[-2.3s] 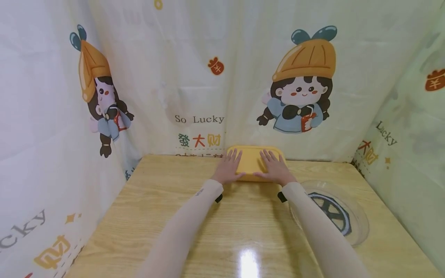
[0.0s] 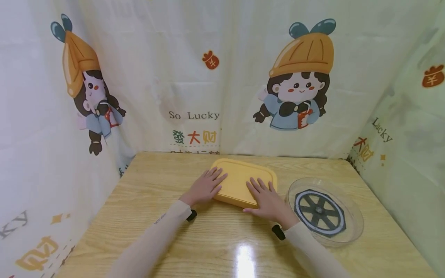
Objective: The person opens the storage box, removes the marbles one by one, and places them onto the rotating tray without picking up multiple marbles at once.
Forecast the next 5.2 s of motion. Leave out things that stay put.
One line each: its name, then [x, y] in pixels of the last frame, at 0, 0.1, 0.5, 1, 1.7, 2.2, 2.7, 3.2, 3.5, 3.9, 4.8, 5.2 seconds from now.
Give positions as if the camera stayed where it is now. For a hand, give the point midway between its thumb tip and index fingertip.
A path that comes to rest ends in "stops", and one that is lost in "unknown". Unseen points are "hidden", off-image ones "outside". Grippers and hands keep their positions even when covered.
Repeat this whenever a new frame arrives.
yellow storage box: [243, 191] [242, 193] [239, 200] [239, 203] [237, 203] [238, 203] [239, 200] [238, 190] stops
yellow box lid: [243, 180] [242, 183] [239, 191] [238, 195] [237, 196] [237, 196] [238, 192] [239, 191] [239, 191] [239, 191] [240, 182] [241, 172]
left hand: [224, 181] [222, 180] [221, 173] [223, 166] [227, 175] [239, 210] [239, 206] [248, 218] [248, 225] [244, 225] [248, 205] [247, 184]
right hand: [245, 198] [245, 202] [237, 219] [226, 229] [238, 218] [248, 216] [252, 211] [260, 208] stops

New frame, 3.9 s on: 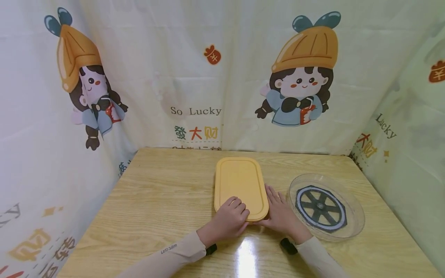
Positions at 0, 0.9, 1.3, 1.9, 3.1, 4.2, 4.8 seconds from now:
yellow box lid: [241, 187] [242, 178] [242, 168] [227, 142] [182, 155] [181, 175] [182, 178]
left hand: [246, 221] [249, 201] [249, 180] [220, 136] [151, 150] [149, 184] [144, 186]

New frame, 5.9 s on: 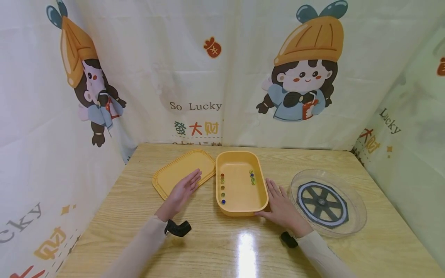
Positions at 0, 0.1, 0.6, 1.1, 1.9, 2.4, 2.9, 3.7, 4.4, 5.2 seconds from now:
red marble: [222, 175] [222, 175] [222, 175] [222, 175] [222, 175] [222, 175] [222, 175] [222, 175] [225, 176] [230, 167]
left hand: [194, 173] [201, 174] [218, 178] unknown

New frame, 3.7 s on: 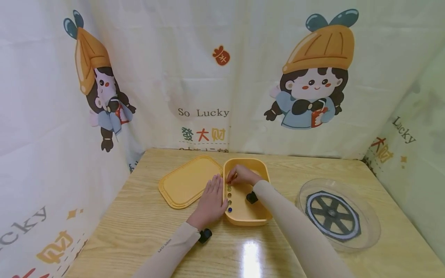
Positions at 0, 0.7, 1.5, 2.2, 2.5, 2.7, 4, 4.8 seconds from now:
red marble: [229, 182] [232, 183] [238, 174] [265, 171] [284, 175] [296, 178] [331, 202] [332, 201]
right hand: [228, 185] [231, 184] [236, 176] [264, 174] [282, 178] [295, 181] [335, 204] [336, 203]

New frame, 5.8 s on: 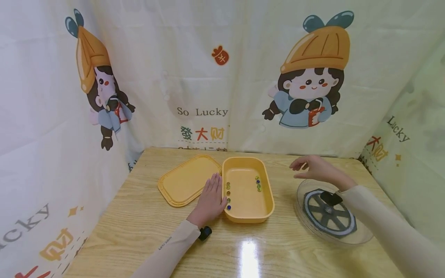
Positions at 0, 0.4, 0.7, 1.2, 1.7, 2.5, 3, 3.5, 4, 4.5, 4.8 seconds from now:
yellowish glass marble: [228, 184] [228, 184] [228, 184] [228, 184] [228, 184] [228, 184] [231, 182] [233, 181] [238, 174] [245, 176] [253, 180]
right hand: [295, 175] [261, 172] [244, 175] [232, 177] [227, 183] [228, 187] [231, 185] [233, 184] [238, 177] [245, 179] [253, 184]

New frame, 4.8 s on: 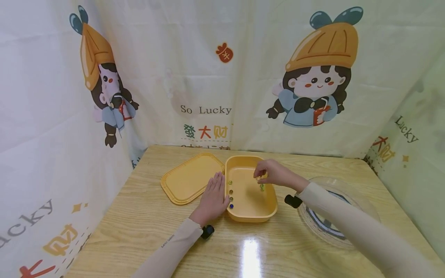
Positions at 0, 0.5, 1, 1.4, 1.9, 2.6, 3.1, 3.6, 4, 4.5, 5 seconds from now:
yellowish glass marble: [257, 179] [283, 181] [308, 183] [316, 189] [315, 193] [316, 192] hidden hidden hidden hidden hidden
right hand: [256, 183] [284, 185] [311, 186] [317, 192] [317, 196] [318, 195] [313, 176] [270, 175] [248, 182] [234, 182] [231, 184]

